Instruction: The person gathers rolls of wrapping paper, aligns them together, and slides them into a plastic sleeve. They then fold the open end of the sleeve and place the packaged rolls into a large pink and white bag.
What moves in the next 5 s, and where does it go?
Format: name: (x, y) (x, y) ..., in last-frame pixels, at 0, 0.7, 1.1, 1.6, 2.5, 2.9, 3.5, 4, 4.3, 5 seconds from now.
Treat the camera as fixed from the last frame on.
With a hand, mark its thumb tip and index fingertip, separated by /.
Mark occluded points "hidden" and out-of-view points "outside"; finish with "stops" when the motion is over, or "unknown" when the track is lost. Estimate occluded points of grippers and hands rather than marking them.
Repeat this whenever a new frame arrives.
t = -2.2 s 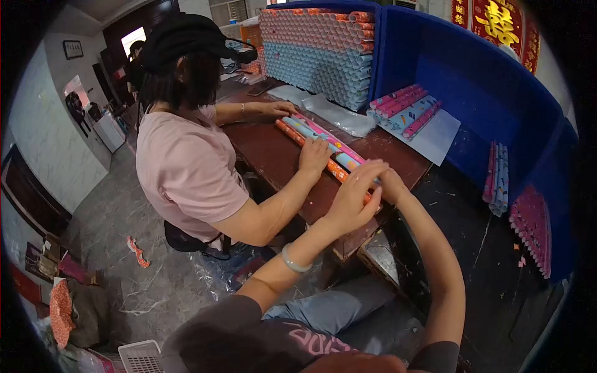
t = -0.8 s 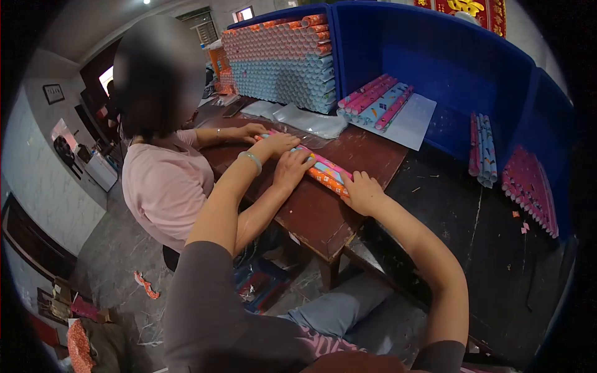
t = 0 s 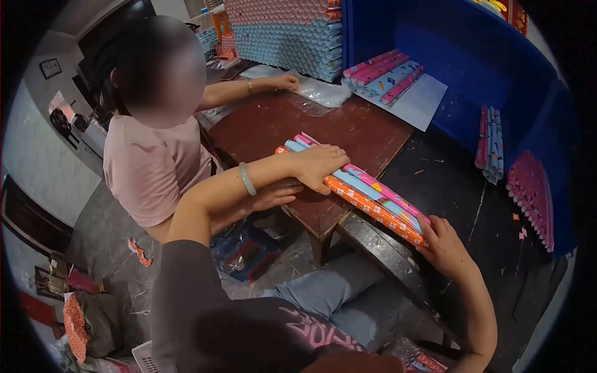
three wrapping paper rolls in a clear sleeve: (351, 185) (351, 172) (338, 163) (341, 167) (344, 170) (342, 170) (345, 170) (350, 172) (385, 215) (401, 221)
left hand: (327, 191)/(344, 165) (338, 182)/(346, 152) (321, 171)/(330, 141) (324, 174)/(330, 145) (326, 173)/(333, 147) (325, 176)/(330, 148) (329, 174)/(334, 148) (332, 178)/(341, 149) (368, 225)/(379, 190) (367, 215)/(391, 194)
right hand: (420, 249)/(421, 216) (425, 247)/(426, 212) (412, 236)/(415, 202) (411, 238)/(414, 204) unknown

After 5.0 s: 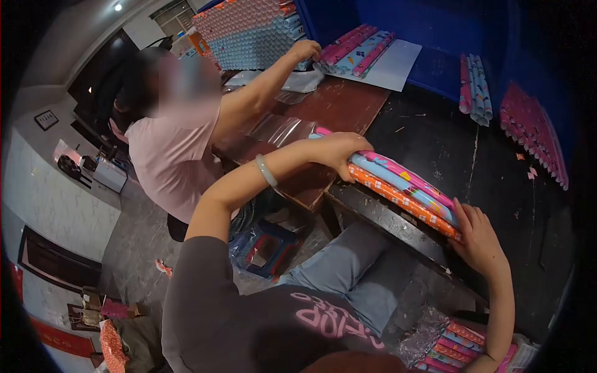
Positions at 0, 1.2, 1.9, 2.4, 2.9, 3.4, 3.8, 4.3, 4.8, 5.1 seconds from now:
three wrapping paper rolls in a clear sleeve: (384, 177) (397, 188) (419, 206) (423, 208) (421, 208) (407, 202) (406, 200) (418, 211) (413, 210) (406, 204)
left hand: (350, 180)/(371, 155) (407, 218)/(425, 188) (405, 218)/(430, 187) (404, 221)/(430, 188) (416, 234)/(437, 185) (414, 235)/(432, 185) (416, 233)/(433, 185) (413, 234)/(437, 187) (414, 235)/(434, 187) (413, 234)/(431, 188)
right hand: (454, 244)/(455, 203) (459, 256)/(467, 220) (471, 263)/(477, 262) (512, 296)/(513, 287) (498, 285)/(494, 276) (497, 273)/(495, 275) (491, 270)/(490, 276) (491, 279)/(489, 279) (488, 277)/(489, 283) (492, 279)/(494, 283)

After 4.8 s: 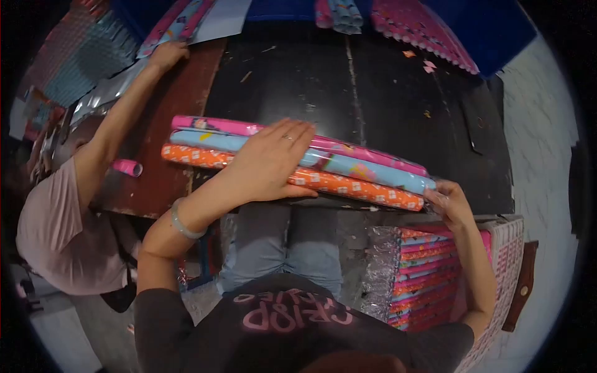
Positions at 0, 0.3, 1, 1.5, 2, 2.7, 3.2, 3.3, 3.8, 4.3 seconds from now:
three wrapping paper rolls in a clear sleeve: (298, 162) (288, 155) (294, 153) (286, 153) stops
right hand: (424, 191)/(428, 197) (429, 189)/(433, 192) (428, 181)/(431, 186) (424, 185)/(424, 190) (424, 183)/(423, 186) (423, 160)/(425, 170) (423, 157)/(418, 165) (423, 160)/(420, 169) (431, 177)/(428, 182) (418, 206)/(422, 213)

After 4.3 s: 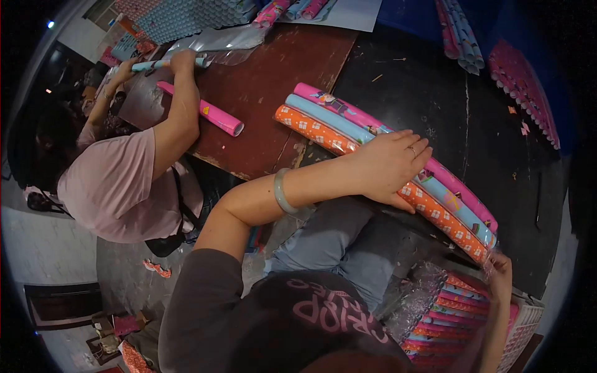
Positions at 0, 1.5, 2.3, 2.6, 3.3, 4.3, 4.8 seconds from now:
three wrapping paper rolls in a clear sleeve: (394, 162) (412, 181) (400, 173) (417, 186) (471, 320) (523, 187) (503, 14)
left hand: (410, 209)/(427, 150) (410, 211)/(434, 152) (410, 214)/(434, 157) (392, 198)/(435, 161) (408, 302)/(454, 276) (414, 260)/(482, 195) (506, 23)/outside
right hand: (482, 256)/(482, 264) (484, 248)/(487, 252) (483, 246)/(482, 252) (492, 266)/(496, 255) outside/(522, 318) (554, 211)/(561, 143) unknown

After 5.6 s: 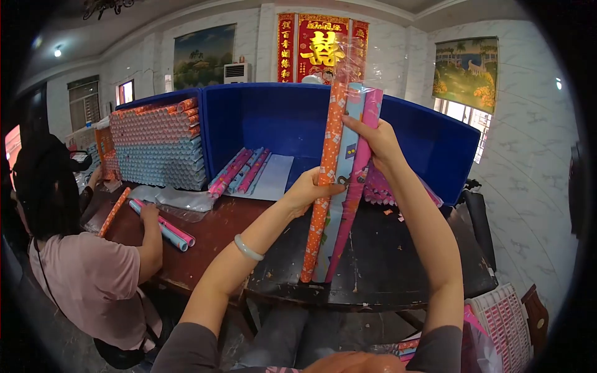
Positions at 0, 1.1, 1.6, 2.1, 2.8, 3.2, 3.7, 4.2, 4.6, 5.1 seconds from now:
three wrapping paper rolls in a clear sleeve: (341, 185) (346, 196) (348, 204) (355, 194) (352, 184) stops
left hand: (344, 187)/(339, 179) (355, 145)/(353, 144) unknown
right hand: (344, 120)/(344, 119) (360, 97)/(358, 96) (374, 84)/(374, 82) (377, 54)/(380, 54) (374, 54)/(382, 45) (374, 91)/(381, 79) (381, 95)/(386, 85) (385, 100)/(388, 92) (386, 93)/(387, 87) (389, 96)/(388, 92)

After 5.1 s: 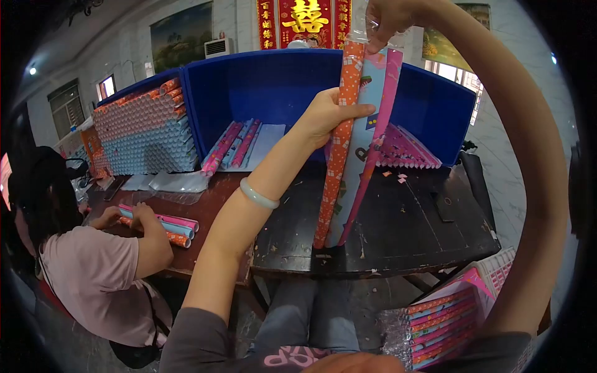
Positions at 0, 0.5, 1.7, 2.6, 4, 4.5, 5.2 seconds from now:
three wrapping paper rolls in a clear sleeve: (355, 149) (358, 148) (340, 211) (323, 263) (308, 268) (322, 268) (313, 272)
left hand: (373, 111)/(367, 101) (376, 114)/(370, 101) (315, 213)/(327, 193) (324, 266)/(324, 240) stops
right hand: (383, 56)/(382, 52) (390, 54)/(386, 52) (476, 188)/(468, 180) (432, 276)/(422, 270) (409, 285)/(408, 287) (402, 284)/(400, 286) (410, 273)/(410, 280)

